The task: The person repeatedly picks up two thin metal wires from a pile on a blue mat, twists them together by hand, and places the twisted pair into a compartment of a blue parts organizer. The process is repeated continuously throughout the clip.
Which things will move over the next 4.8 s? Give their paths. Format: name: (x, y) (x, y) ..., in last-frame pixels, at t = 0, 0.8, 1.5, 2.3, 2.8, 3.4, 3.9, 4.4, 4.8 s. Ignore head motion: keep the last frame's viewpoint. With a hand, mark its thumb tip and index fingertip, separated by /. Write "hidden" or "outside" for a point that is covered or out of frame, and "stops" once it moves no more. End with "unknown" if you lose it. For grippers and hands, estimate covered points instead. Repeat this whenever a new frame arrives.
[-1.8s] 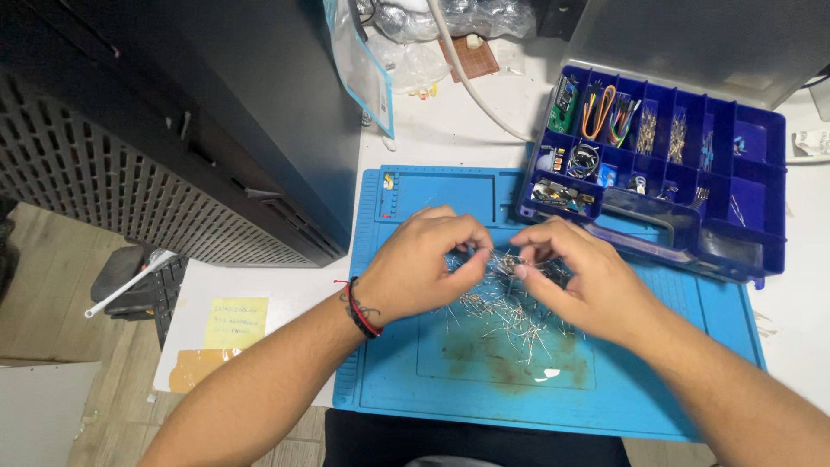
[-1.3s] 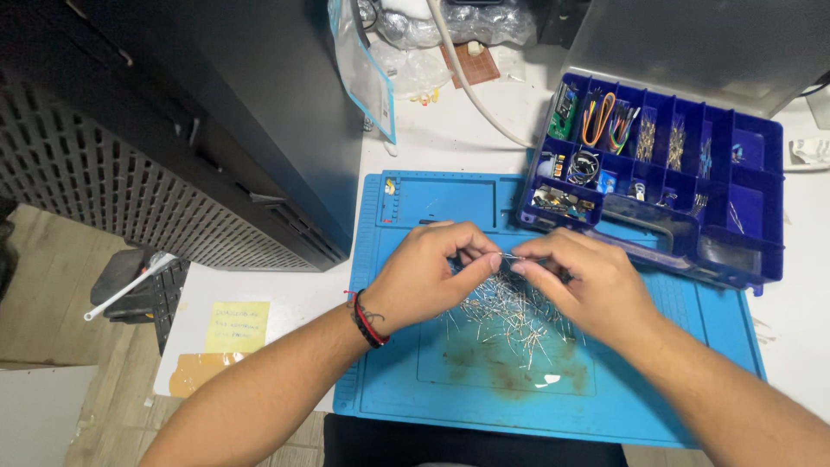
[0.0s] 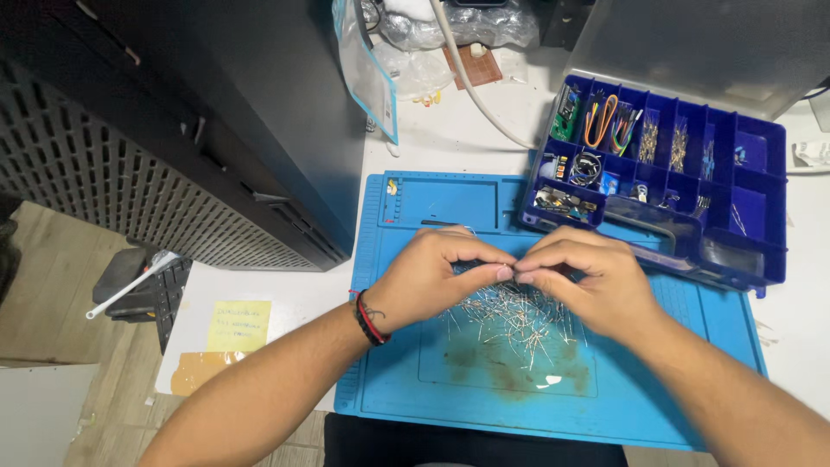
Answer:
small resistor with thin wire leads: (514, 269) (513, 267) (510, 251) (509, 263) (514, 263) (512, 267) (514, 260) (514, 272) (510, 270)
right hand: (520, 274)/(518, 269) (529, 267)/(522, 257) (536, 249)/(539, 252) (513, 272)/(521, 277) (522, 266)/(522, 262) (524, 268)/(520, 268) (523, 263)/(525, 258) (522, 275)/(524, 275) (517, 272)/(511, 267)

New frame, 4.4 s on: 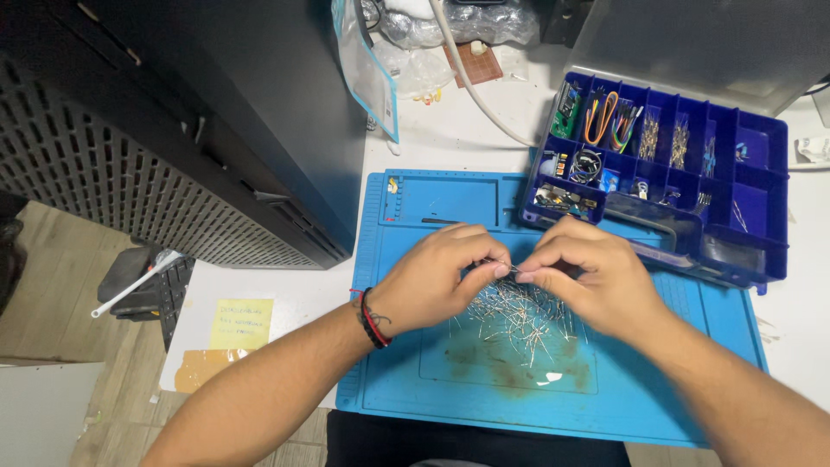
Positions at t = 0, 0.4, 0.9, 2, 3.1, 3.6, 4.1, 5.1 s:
small resistor with thin wire leads: (514, 269) (510, 267) (510, 259) (510, 261) (502, 265) (504, 262) (505, 257) (686, 134)
left hand: (502, 266)/(509, 268) (503, 270)/(509, 270) (504, 262)/(514, 255) (495, 259)/(507, 254) (489, 265)/(487, 276) (494, 261)/(491, 269) (491, 261)/(498, 260) (493, 247)/(490, 238)
right hand: (521, 271)/(523, 271) (516, 269)/(511, 264) (519, 261)/(515, 259) (518, 262)/(525, 268) (508, 272)/(507, 264) (512, 271)/(512, 264) (522, 251)/(518, 258) (695, 148)/(701, 137)

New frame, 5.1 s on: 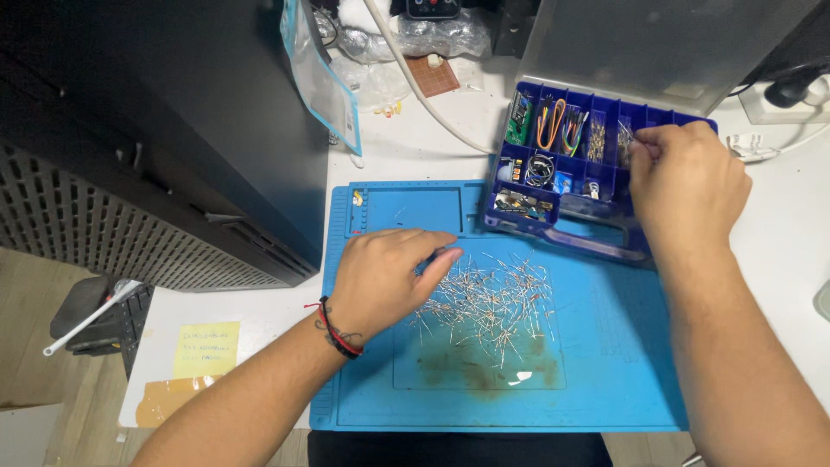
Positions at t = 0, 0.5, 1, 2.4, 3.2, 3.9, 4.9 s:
left hand: (456, 254)/(453, 245) (427, 292)/(455, 251) (443, 297)/(442, 288) (473, 287)/(477, 250) (477, 285)/(474, 265) (461, 273)/(472, 268) (464, 268)/(474, 264)
right hand: (638, 149)/(643, 138) (521, 255)/(517, 239) (479, 316)/(475, 289) (483, 269)/(486, 268) (484, 276)/(497, 281) (484, 262)/(489, 267) (481, 275)/(476, 247)

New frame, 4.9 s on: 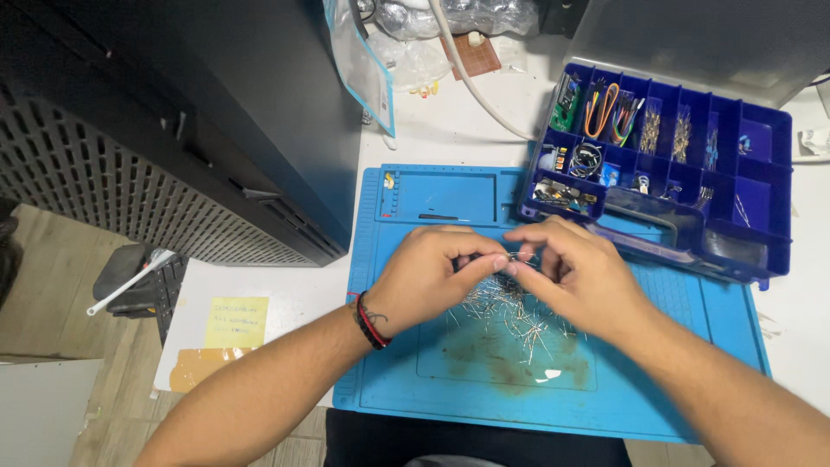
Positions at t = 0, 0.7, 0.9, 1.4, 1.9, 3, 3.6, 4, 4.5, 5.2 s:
small resistor with thin wire leads: (511, 257) (500, 227) (511, 251) (507, 258) (511, 256) (501, 266) (509, 268) (699, 122) hidden hidden
left hand: (499, 260)/(510, 257) (483, 230)/(496, 224) (499, 253)/(513, 247) (494, 262)/(506, 258) (500, 257)/(515, 255) (489, 272)/(494, 285) (497, 275)/(506, 280) (496, 251)/(503, 247) (501, 260)/(501, 260) (485, 298)/(482, 288)
right hand: (515, 268)/(512, 239) (526, 251)/(524, 249) (518, 258)/(516, 256) (518, 258)/(514, 257) (520, 254)/(520, 255) (512, 259)/(519, 268) (527, 270)/(520, 262) (708, 132)/(716, 127) (699, 123)/(706, 112) (520, 319)/(523, 289)

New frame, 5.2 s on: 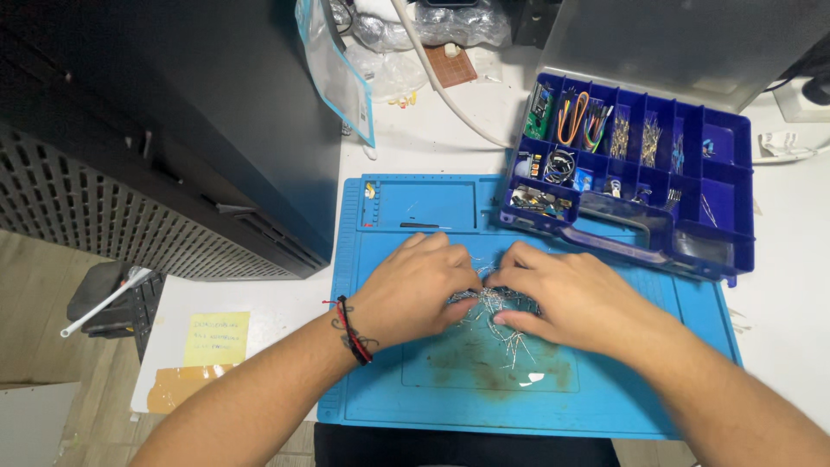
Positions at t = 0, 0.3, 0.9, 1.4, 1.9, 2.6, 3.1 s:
small dark component with wire leads: hidden (489, 293) (490, 268) stops
left hand: (467, 304)/(464, 294) (480, 295)/(474, 288) (484, 279)/(491, 258) (480, 271)/(491, 262) (472, 269)/(483, 259) stops
right hand: (502, 324)/(504, 294) (503, 299)/(507, 295) (507, 275)/(502, 261) (498, 278)/(501, 270) (504, 266)/(503, 260) (495, 271)/(493, 263) (494, 275)/(492, 267)

